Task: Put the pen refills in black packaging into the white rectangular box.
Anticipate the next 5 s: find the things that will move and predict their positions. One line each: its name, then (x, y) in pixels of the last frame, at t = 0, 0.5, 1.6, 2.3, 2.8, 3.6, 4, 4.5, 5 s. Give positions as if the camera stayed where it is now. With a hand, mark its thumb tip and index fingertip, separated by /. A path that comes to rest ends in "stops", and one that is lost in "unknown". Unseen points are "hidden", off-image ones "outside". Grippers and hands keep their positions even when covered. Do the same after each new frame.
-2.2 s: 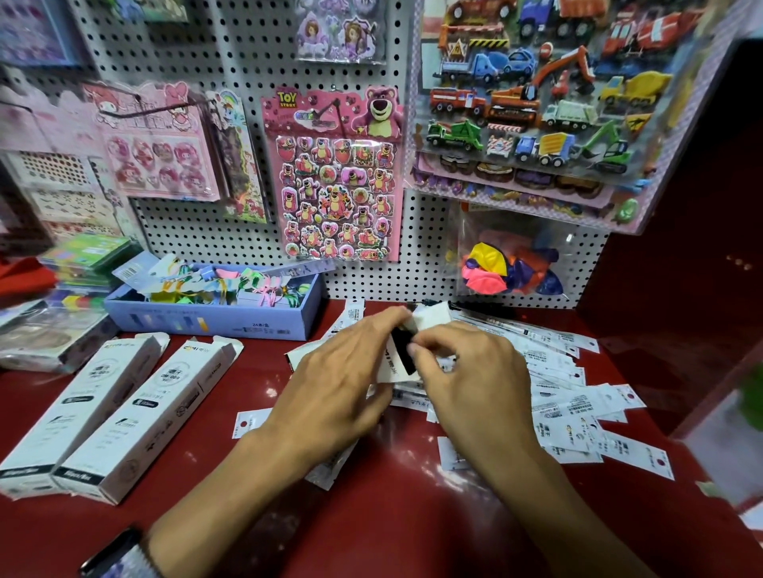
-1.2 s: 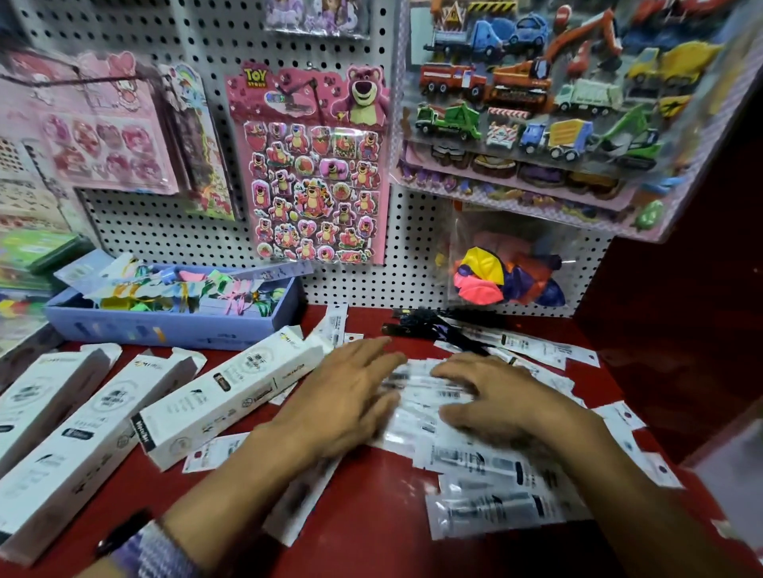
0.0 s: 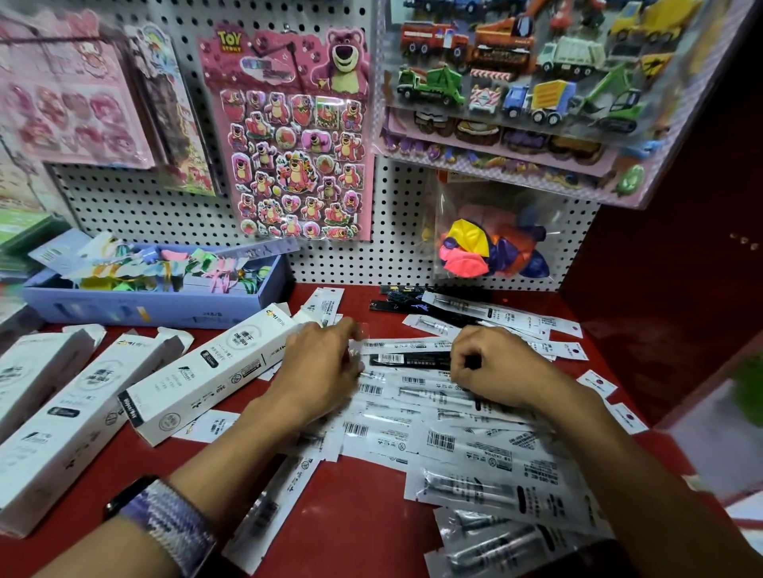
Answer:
bunch of black-packaged pen refills: (415, 359) (406, 351) (360, 303) (323, 290) (352, 319) (368, 323) (348, 320) (348, 323) (393, 344)
single black-packaged pen refill: hidden hidden hidden hidden (407, 377) (436, 379) (470, 350) (471, 336) hidden
left hand: (368, 358)/(365, 344) (363, 365)/(366, 350) (347, 320)/(345, 332) (336, 317)/(347, 320) (376, 311)/(391, 338) (389, 348)/(397, 341) (368, 330)/(380, 325) (373, 330)/(383, 331) (412, 367)/(424, 369)
right hand: (457, 373)/(458, 383) (442, 359)/(435, 354) (418, 310)/(417, 295) (413, 329)/(391, 308) (420, 349)/(391, 335) (462, 385)/(446, 372) (460, 351)/(459, 365) (461, 347)/(452, 334) (433, 345)/(401, 310)

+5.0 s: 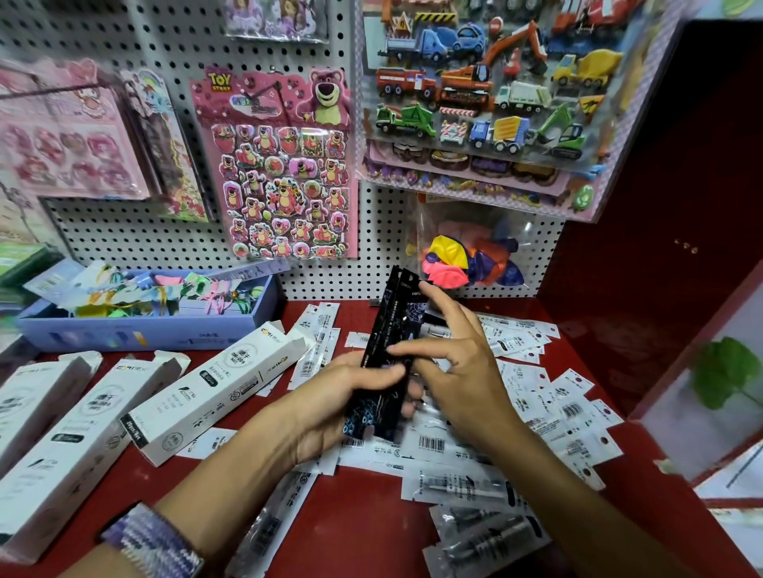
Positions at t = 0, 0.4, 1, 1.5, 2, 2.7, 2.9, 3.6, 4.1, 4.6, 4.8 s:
white rectangular refill box: (215, 392) (215, 392) (215, 392) (215, 386) (218, 380) (290, 312) (301, 312) (308, 321) (310, 328) (305, 327) (312, 336)
bunch of black-packaged pen refills: (384, 354) (380, 370) (389, 372) (384, 378) (330, 429) (403, 218) (427, 222) (367, 260) (358, 284) (360, 322) (356, 322)
left hand: (402, 374)/(413, 375) (412, 416)/(421, 406) (319, 407)/(329, 345) (286, 360)/(283, 326) (264, 376)/(271, 311) (311, 345)/(303, 293) (317, 345)/(312, 295) (332, 351)/(322, 304) (327, 361)/(325, 310) (314, 372)/(342, 293) (322, 375)/(348, 293)
right hand: (420, 353)/(389, 322) (389, 339)/(373, 334) (378, 383)/(373, 370) (379, 373)/(363, 357) (320, 439)/(299, 431) (386, 221)/(362, 190) (402, 225)/(394, 194) (339, 285)/(329, 278) (356, 285)/(364, 286) (350, 330)/(345, 333) (366, 314)/(358, 317)

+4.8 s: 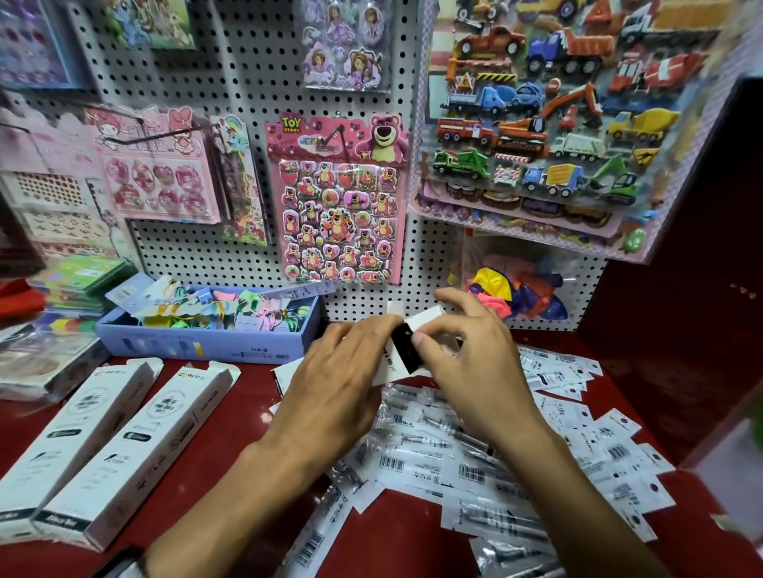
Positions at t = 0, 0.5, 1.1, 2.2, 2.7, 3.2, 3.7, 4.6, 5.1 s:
white rectangular refill box: (364, 358) (316, 396) (286, 388) (277, 387) (312, 368) (401, 341) (391, 335) (409, 363) (407, 364)
black patterned pen refill packets: (431, 336) (431, 336) (434, 331) (403, 385) (461, 362) (549, 299) (510, 303) (433, 355) (431, 358)
left hand: (370, 395)/(400, 319) (373, 396)/(386, 321) (328, 370)/(340, 329) (398, 416)/(375, 403) (330, 384)/(327, 327) (407, 377)/(407, 330) (407, 370)/(403, 332) (414, 400)/(428, 323) (418, 401)/(429, 321)
right hand: (416, 340)/(407, 342) (413, 355)/(401, 360) (453, 344)/(451, 333) (404, 362)/(412, 353) (469, 336)/(478, 348) (559, 287)/(588, 333) (492, 302)/(494, 310) (438, 346)/(422, 339) (434, 346)/(426, 348)

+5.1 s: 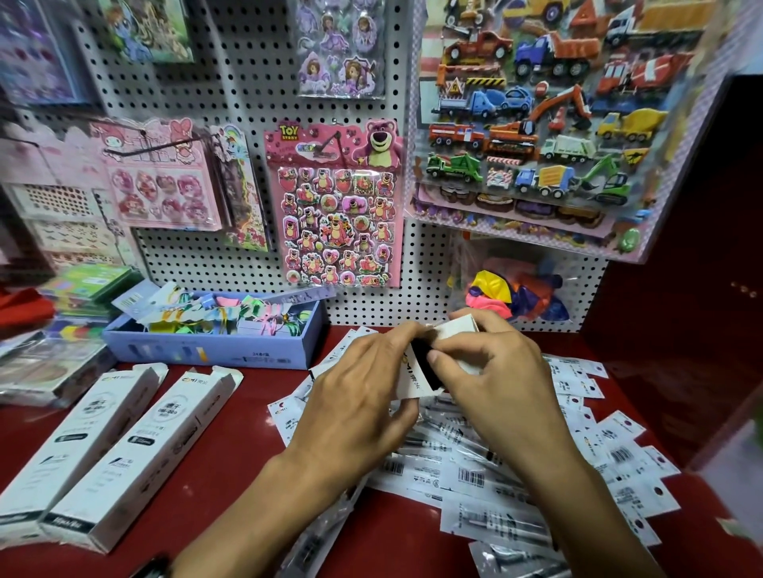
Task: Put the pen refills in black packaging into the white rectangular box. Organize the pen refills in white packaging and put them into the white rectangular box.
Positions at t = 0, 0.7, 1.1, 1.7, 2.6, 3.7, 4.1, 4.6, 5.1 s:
white rectangular refill box: (399, 367) (402, 358) (375, 355) (367, 361) (210, 513) (245, 455) stops
bunch of white-packaged pen refills: hidden hidden hidden hidden (343, 382) (361, 380) (369, 385) (341, 373) (364, 398)
white-packaged pen refill: (326, 525) (326, 525) (326, 525) (326, 525) (326, 525) (311, 521) (351, 483) (436, 406) (441, 410)
left hand: (414, 404)/(423, 324) (408, 390)/(409, 332) (408, 379)/(383, 313) (406, 386)/(387, 316) (312, 387)/(297, 383) (367, 409)/(339, 401) (356, 416)/(347, 410) (336, 404)/(354, 386) (384, 381)/(400, 387)
right hand: (429, 349)/(421, 351) (430, 343)/(452, 304) (404, 357)/(400, 336) (398, 364)/(397, 330) (426, 434)/(433, 442) outside/(288, 533) (379, 516)/(374, 472) (442, 424)/(418, 405) (440, 402)/(431, 389)

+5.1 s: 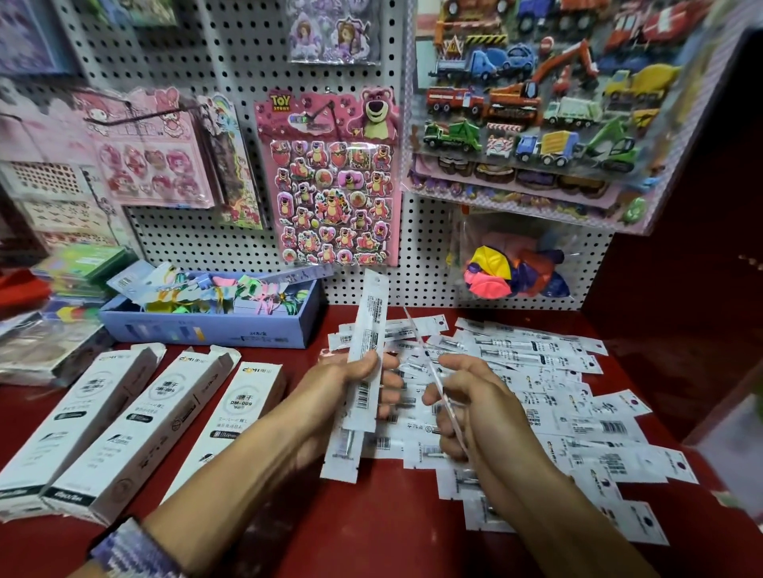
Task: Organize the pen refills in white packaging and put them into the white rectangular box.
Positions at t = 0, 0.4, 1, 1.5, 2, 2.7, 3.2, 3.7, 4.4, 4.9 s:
bunch of white-packaged pen refills: (360, 375) (369, 383) (345, 393) (437, 411) (368, 376) (355, 381) (358, 392) (338, 382) (347, 370) (402, 384)
white-packaged pen refill: (439, 387) (436, 370) hidden hidden hidden hidden hidden hidden hidden hidden
few white-packaged pen refills: hidden (533, 507) (533, 507) (471, 446) (494, 397) (441, 392) (409, 402) (385, 386) hidden hidden
left hand: (380, 359)/(397, 365) (382, 400)/(404, 367) (370, 376)/(373, 368) (441, 469)/(433, 417) (428, 382)/(419, 367) (403, 373)/(398, 357) (403, 385)/(402, 360) (375, 356)/(398, 377) (396, 406)/(383, 374) (393, 438)/(408, 414)
right hand: (437, 379)/(427, 366) (420, 367)/(401, 369) (475, 469)/(468, 444) (486, 446)/(469, 422) (472, 379)/(462, 353) (478, 342)/(495, 338) (439, 400)/(404, 351) (390, 395)/(377, 393) (426, 403)/(417, 361) (365, 428)/(374, 391)

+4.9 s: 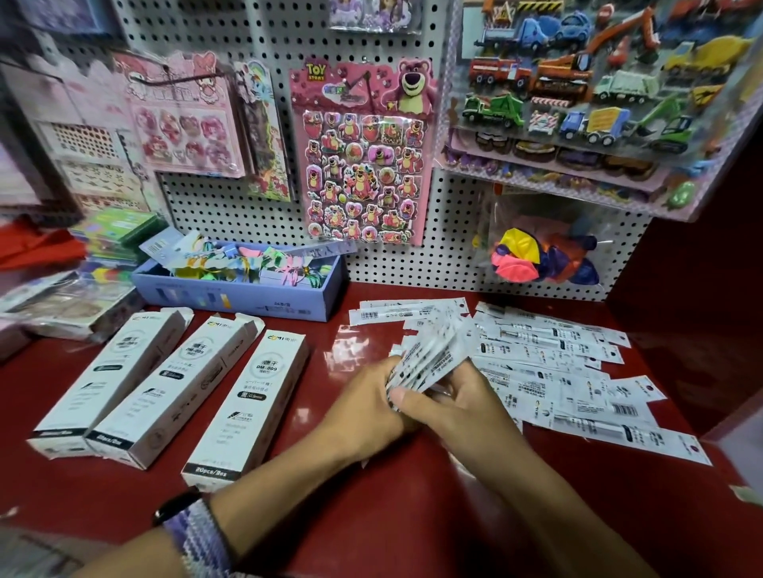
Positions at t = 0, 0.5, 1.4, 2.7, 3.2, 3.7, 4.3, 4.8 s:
white rectangular refill box: (176, 387) (176, 387) (176, 387) (338, 337) (347, 345) (348, 344) (286, 385) (286, 385)
bunch of white-packaged pen refills: (427, 358) (428, 361) (428, 363) (606, 229) (500, 268) (419, 293) hidden hidden
white-packaged pen refill packets: hidden hidden hidden (433, 410) (433, 410) (433, 410) (453, 405) (495, 364)
left hand: (413, 410)/(429, 388) (382, 416)/(401, 364) (376, 427)/(368, 382) (358, 372)/(356, 287) (371, 374)/(379, 294) (361, 370)/(356, 314) (429, 424)/(446, 360) (447, 373)/(442, 348)
right hand: (391, 395)/(399, 362) (379, 368)/(378, 350) (401, 372)/(396, 363) (585, 226)/(594, 229) (466, 276)/(457, 284) (449, 304)/(432, 298) (463, 425)/(443, 382) (536, 370)/(538, 349)

